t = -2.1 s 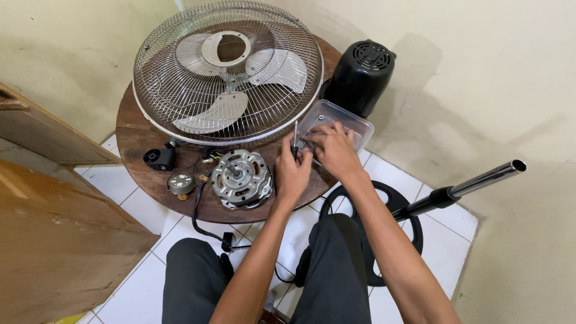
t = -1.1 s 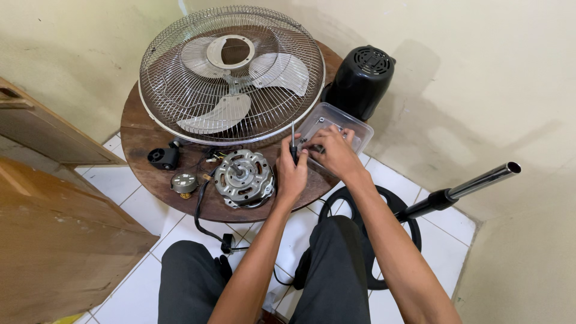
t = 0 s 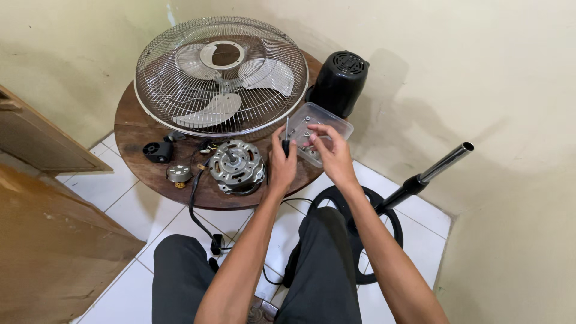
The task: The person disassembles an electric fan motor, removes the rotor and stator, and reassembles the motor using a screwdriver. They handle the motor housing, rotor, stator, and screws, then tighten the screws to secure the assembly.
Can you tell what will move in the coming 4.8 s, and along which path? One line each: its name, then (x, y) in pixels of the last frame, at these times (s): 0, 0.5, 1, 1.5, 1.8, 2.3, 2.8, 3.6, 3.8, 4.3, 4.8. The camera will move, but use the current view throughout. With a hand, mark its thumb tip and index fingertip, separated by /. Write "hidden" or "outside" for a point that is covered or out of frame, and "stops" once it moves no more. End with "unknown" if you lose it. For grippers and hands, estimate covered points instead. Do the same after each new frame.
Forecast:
black-handled screwdriver: (286, 140) (245, 146) (208, 141) (226, 148) (225, 143) (234, 152) (232, 155) (268, 135) (282, 130) (285, 117) (283, 117)
left hand: (293, 140)/(284, 125) (262, 145)/(262, 137) (224, 139)/(225, 140) (240, 150)/(239, 148) (238, 145)/(240, 145) (249, 155)/(246, 149) (248, 156)/(243, 149) (280, 135)/(278, 126) (292, 129)/(290, 121) (293, 118)/(292, 115) (292, 118)/(293, 114)
right hand: (312, 137)/(309, 127) (272, 143)/(275, 123) (243, 167)/(252, 138) (258, 161)/(267, 163) (256, 164)/(261, 164) (267, 152)/(266, 156) (268, 179)/(269, 168) (294, 158)/(292, 144) (312, 145)/(308, 133) (293, 142)/(291, 134) (294, 129)/(297, 125)

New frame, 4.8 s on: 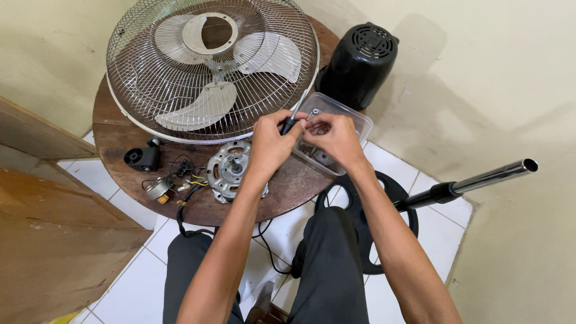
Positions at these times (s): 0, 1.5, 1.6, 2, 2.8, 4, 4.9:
black-handled screwdriver: (291, 121) (267, 191) (269, 193) (264, 199) hidden (261, 184) (256, 179)
silver metal fan motor: (234, 171) (247, 174) (247, 174) (246, 176) (247, 176) (262, 178) (260, 175)
left hand: (302, 123)/(303, 117) (270, 195)/(267, 188) (268, 199)/(267, 189) (262, 210)/(270, 189) (257, 216)/(254, 204) (275, 190)/(261, 171) (264, 181)/(267, 152)
right hand: (304, 133)/(309, 126) (281, 193)/(278, 187) (281, 193)/(277, 188) (284, 197)/(278, 188) (278, 196)/(274, 188) (280, 192)/(279, 181) (281, 187)/(280, 177)

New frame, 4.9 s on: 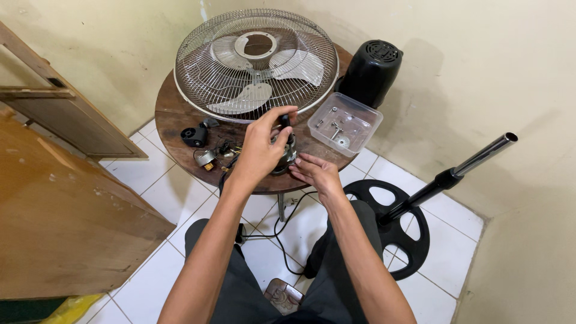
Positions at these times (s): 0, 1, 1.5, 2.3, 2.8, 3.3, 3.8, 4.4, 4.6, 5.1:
left hand: (292, 130)/(296, 106) (293, 130)/(284, 114) (291, 129)/(288, 117) (284, 128)/(289, 112) (282, 126)/(286, 109) (289, 133)/(294, 117) (294, 128)/(300, 109) (293, 127)/(292, 109) stops

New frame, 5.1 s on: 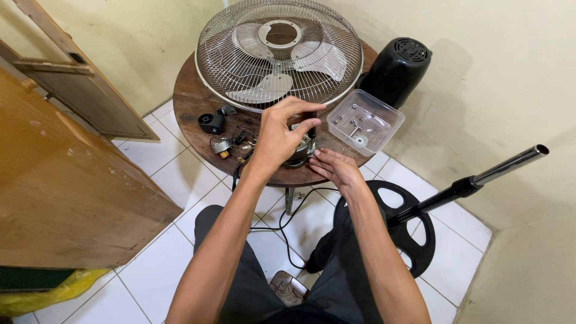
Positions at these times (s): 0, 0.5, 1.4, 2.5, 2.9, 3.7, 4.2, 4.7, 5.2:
black-handled screwdriver: (311, 131) (309, 126) (305, 127) (311, 127) (310, 124) (304, 122) (310, 127) (305, 123) (306, 122)
left hand: (319, 122)/(325, 102) (324, 122)/(322, 106) (310, 117)/(312, 101) (313, 128)/(323, 102) (316, 126)/(317, 105) (313, 122)/(307, 104) (312, 122)/(316, 104) (315, 128)/(310, 105) (315, 119)/(311, 103)
right hand: (319, 152)/(318, 150) (318, 154)/(317, 150) (318, 153)/(318, 150) (319, 152)/(322, 150) (316, 160)/(315, 153) (308, 160)/(310, 156) (313, 159)/(313, 155) (310, 160)/(310, 155) (313, 155)/(315, 148)

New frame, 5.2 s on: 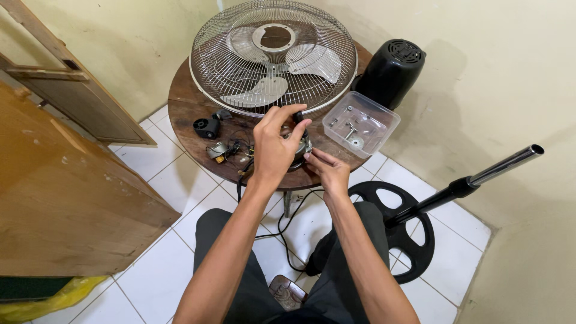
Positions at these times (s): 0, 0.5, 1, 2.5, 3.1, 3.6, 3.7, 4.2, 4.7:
black-handled screwdriver: (300, 124) (304, 133) (300, 123) (299, 128) (290, 126) (273, 140) (273, 140) (278, 136) (283, 135)
left hand: (309, 122)/(304, 106) (304, 134)/(321, 113) (310, 121)/(307, 99) (302, 126)/(309, 110) (292, 125)/(286, 112) (272, 142)/(273, 126) (274, 141)/(276, 127) (281, 141)/(286, 129) (290, 138)/(293, 126)
right hand: (308, 157)/(310, 149) (311, 153)/(311, 146) (308, 155)/(308, 152) (289, 148)/(292, 145) (304, 151)/(328, 134) (296, 155)/(315, 126) (296, 155)/(312, 125) (290, 154)/(313, 124) (289, 156)/(310, 122)

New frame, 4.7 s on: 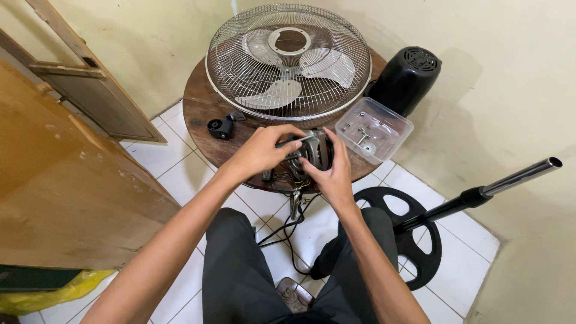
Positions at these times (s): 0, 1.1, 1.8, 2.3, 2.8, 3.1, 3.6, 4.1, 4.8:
black-handled screwdriver: (297, 140) (271, 137) (293, 142) (302, 145) (305, 142) (306, 143) (301, 146) (304, 143) (295, 144)
silver metal fan motor: (311, 153) (295, 148) (311, 152) (316, 154) stops
left hand: (304, 144)/(308, 131) (267, 133)/(277, 129) (293, 140)/(305, 131) (302, 143)/(318, 135) (305, 148)/(315, 137) (300, 147)/(312, 138) (299, 145)/(311, 133) (295, 153)/(314, 136) (298, 149)/(300, 143)
right hand: (301, 161)/(324, 128) (287, 158)/(301, 122) (304, 158)/(325, 127) (308, 157)/(335, 133) (307, 159)/(332, 130) (306, 160)/(330, 129) (306, 162)/(334, 129) (306, 161)/(331, 131) (305, 164)/(331, 133)

